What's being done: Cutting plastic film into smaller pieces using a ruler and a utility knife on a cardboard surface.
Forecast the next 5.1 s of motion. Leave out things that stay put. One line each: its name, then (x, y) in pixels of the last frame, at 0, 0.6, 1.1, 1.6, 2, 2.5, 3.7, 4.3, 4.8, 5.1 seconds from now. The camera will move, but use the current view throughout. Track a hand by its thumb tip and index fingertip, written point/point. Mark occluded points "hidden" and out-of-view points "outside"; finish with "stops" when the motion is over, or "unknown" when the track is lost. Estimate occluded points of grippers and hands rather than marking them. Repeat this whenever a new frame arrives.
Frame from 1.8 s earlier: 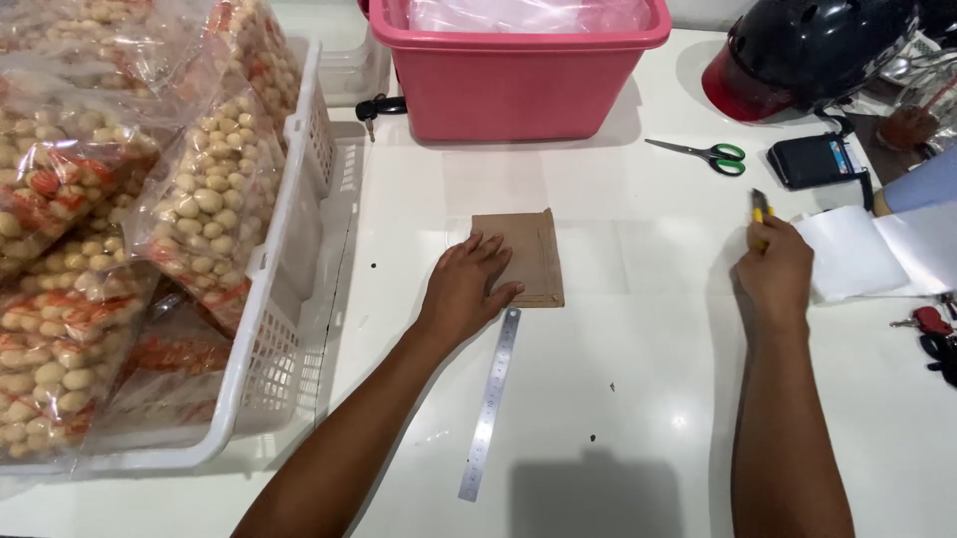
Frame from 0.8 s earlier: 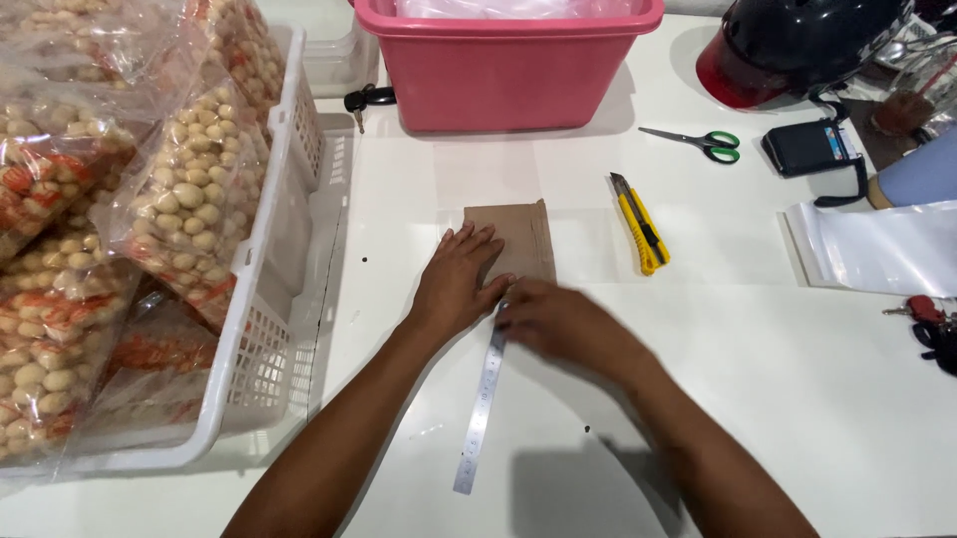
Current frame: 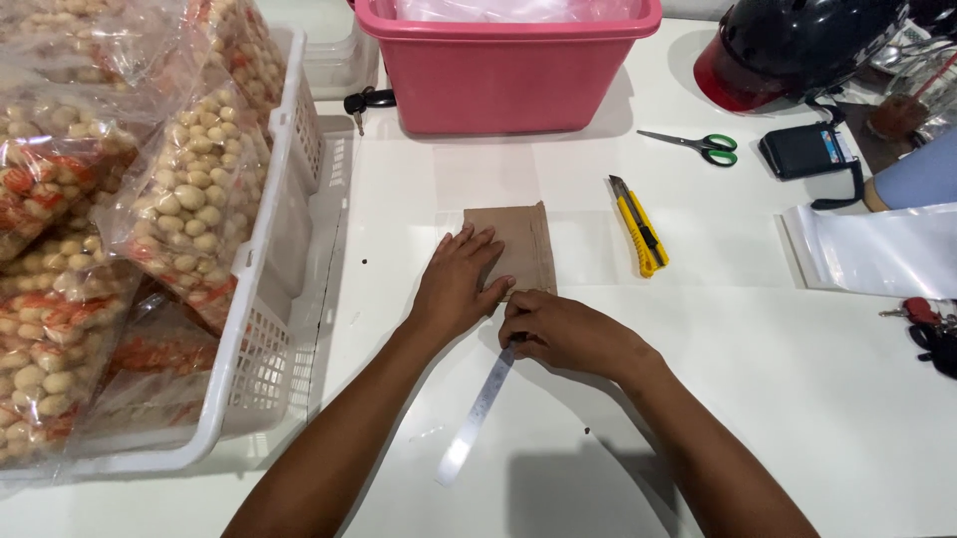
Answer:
steel ruler: (481, 407) (505, 368) (521, 375) (543, 251) (533, 258) stops
left hand: (509, 278)/(501, 246) (510, 278)/(501, 245) (509, 279)/(501, 246) (511, 278)/(501, 245) (510, 281)/(501, 247) (510, 278)/(501, 246) (531, 271)/(534, 236) (534, 272)/(532, 233) stops
right hand: (515, 355)/(506, 347) (543, 355)/(535, 348) (567, 356)/(556, 349) (552, 296)/(535, 261) (534, 296)/(537, 268) (532, 295)/(538, 268) (531, 299)/(536, 267) (629, 230)/(645, 196) (623, 231)/(637, 204) (623, 234)/(637, 205)

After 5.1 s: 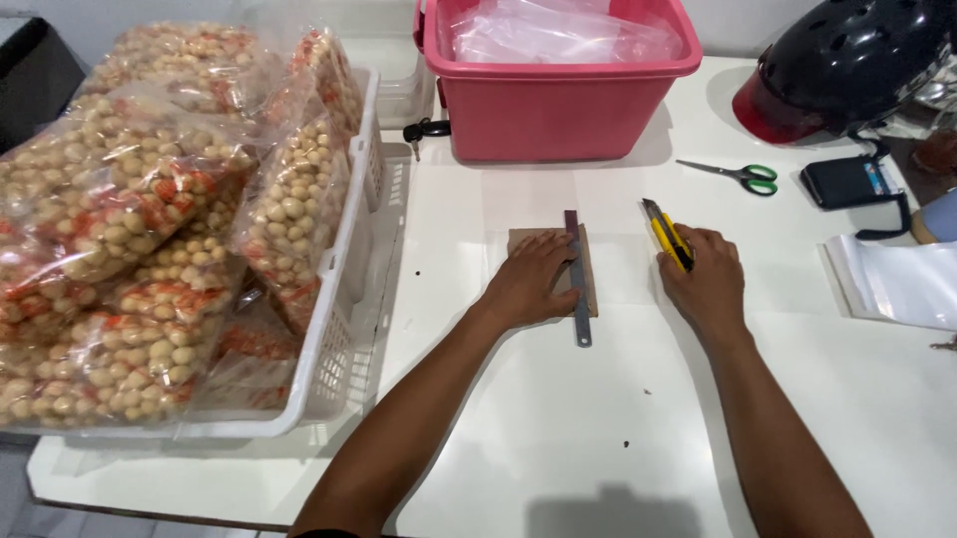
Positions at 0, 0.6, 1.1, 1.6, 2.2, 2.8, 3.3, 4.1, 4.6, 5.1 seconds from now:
yellow utility knife: (670, 238) (669, 239) (655, 238) (621, 254) (609, 261) (599, 263) (597, 266) (640, 252) (642, 252) (619, 261)
right hand: (663, 256)/(677, 229) (663, 257)/(678, 230) (656, 263)/(666, 224) (625, 278)/(627, 238) (618, 284)/(616, 247) (596, 285)/(601, 252) (596, 291)/(601, 254) (638, 269)/(646, 233) (638, 269)/(648, 235) (616, 278)/(621, 242)

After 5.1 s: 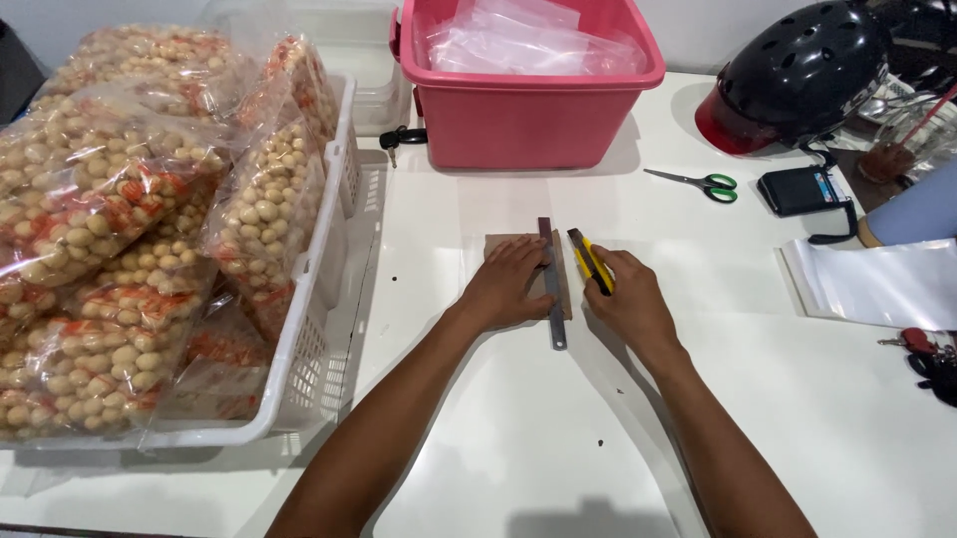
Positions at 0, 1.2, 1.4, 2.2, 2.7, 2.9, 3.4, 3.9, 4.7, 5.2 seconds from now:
yellow utility knife: (594, 265) (568, 265) (569, 261) (568, 266) (593, 343) (584, 282) (570, 272) (603, 285) (599, 243) (615, 236)
left hand: (557, 300)/(547, 266) (557, 319)/(549, 265) (557, 324)/(549, 267) (561, 327)/(549, 257) (558, 325)/(547, 267) (556, 327)/(549, 268) (556, 328)/(547, 267) (556, 327)/(548, 257) (557, 327)/(547, 254) (557, 336)/(553, 259)
right hand: (591, 281)/(595, 247) (565, 285)/(568, 252) (569, 282)/(568, 249) (564, 292)/(569, 262) (597, 363)/(592, 326) (583, 301)/(587, 268) (568, 295)/(566, 268) (615, 319)/(594, 287) (600, 273)/(585, 258) (612, 275)/(589, 260)

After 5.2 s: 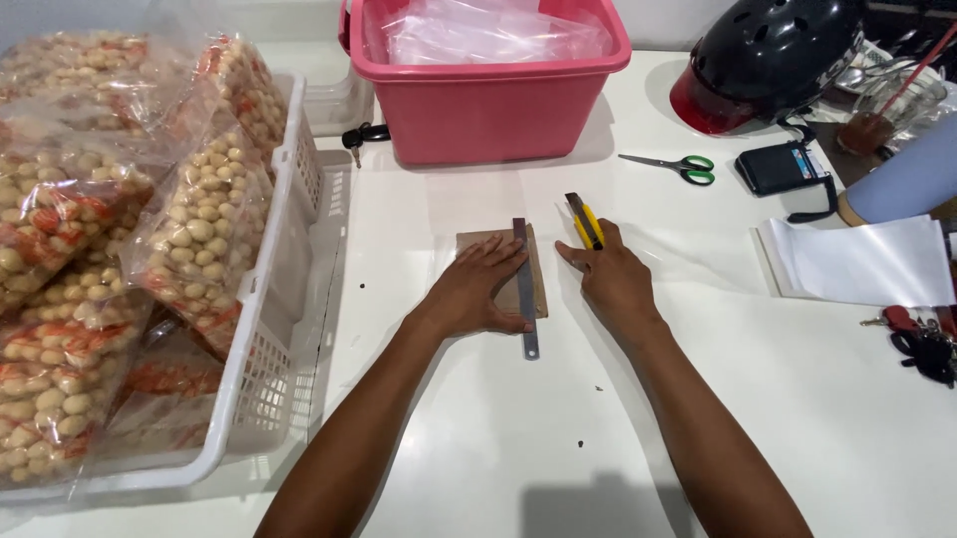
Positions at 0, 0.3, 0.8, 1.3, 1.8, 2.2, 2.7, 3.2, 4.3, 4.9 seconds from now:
yellow utility knife: (588, 226) (592, 224) (589, 228) (581, 226) (586, 228) (586, 228) (587, 227) (595, 227) (592, 226) (607, 217)
long clear plastic film strip: (655, 260) (663, 259) (657, 257) (654, 256) (662, 258) (662, 257) (660, 256) (665, 256) (666, 253) (677, 252)
left hand: (533, 334)/(526, 254) (536, 335)/(528, 254) (530, 335)/(523, 257) (532, 328)/(520, 255) (539, 319)/(524, 253) (538, 318)/(524, 253) (541, 318)/(527, 255) (541, 318)/(527, 255) (544, 313)/(527, 253) (537, 308)/(517, 244)
right hand: (586, 267)/(563, 252) (576, 256)/(579, 229) (591, 274)/(563, 252) (588, 268)/(557, 247) (591, 269)/(565, 249) (593, 268)/(566, 248) (592, 268)/(565, 249) (574, 265)/(570, 244) (560, 265)/(573, 241) (563, 258)/(583, 229)

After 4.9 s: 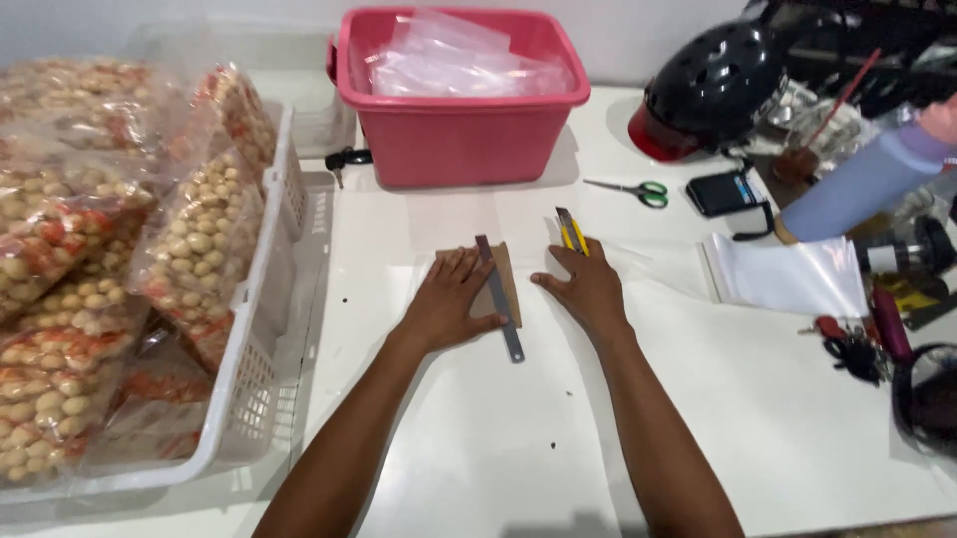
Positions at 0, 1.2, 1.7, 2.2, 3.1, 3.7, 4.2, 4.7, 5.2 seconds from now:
small clear plastic film piece: (453, 290) (452, 277) (490, 286) (490, 277) (488, 278) (484, 275) (520, 267) stops
long clear plastic film strip: (637, 269) (638, 248) stops
left hand: (512, 319)/(493, 261) (440, 255)/(448, 238) (503, 270)/(496, 255) (452, 268)/(447, 260) (439, 258)/(446, 258) (427, 252)/(431, 249) (398, 250)/(417, 234) (380, 265)/(371, 239) (356, 239)/(364, 234)
right hand: (535, 273)/(553, 247) (561, 267)/(557, 256) (504, 284)/(507, 282) (527, 270)/(535, 266) (532, 266)/(534, 262) (531, 270)/(531, 268) (549, 265)/(547, 258) stops

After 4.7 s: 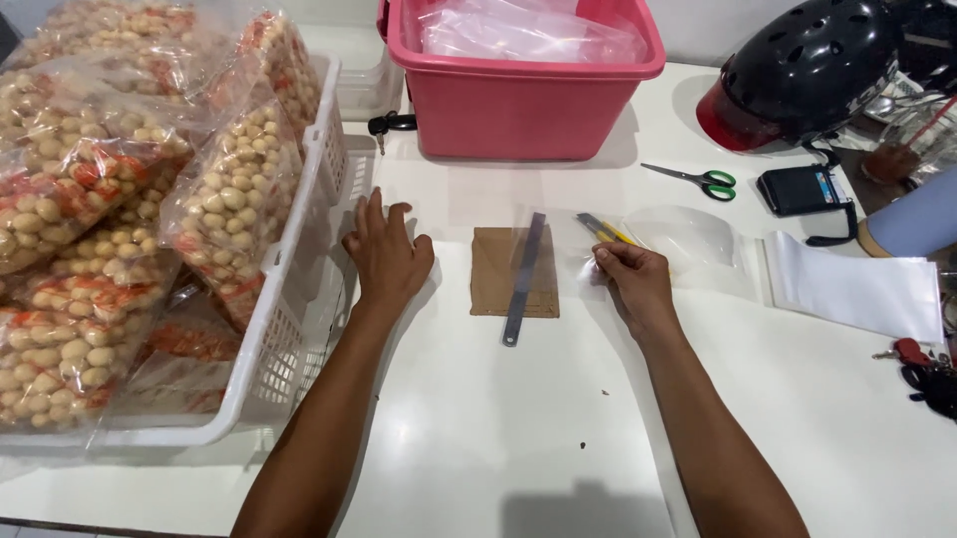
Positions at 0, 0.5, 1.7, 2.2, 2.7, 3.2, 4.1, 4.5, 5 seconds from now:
small clear plastic film piece: (562, 251) (560, 251) (530, 266) (525, 265) (526, 269) (534, 258) (533, 252) stops
left hand: (415, 241)/(408, 212) (392, 212)/(401, 206) (487, 238)/(491, 236) (475, 235)/(480, 236) (472, 237)/(472, 252) (501, 259)/(505, 255) (497, 255)/(500, 245) (489, 253)/(482, 216) (487, 253)/(469, 206)
right hand: (596, 254)/(594, 247) (598, 253)/(594, 248) (571, 264)/(570, 260) (570, 264)/(570, 260) (572, 263)/(572, 260) (577, 259)/(578, 252) stops

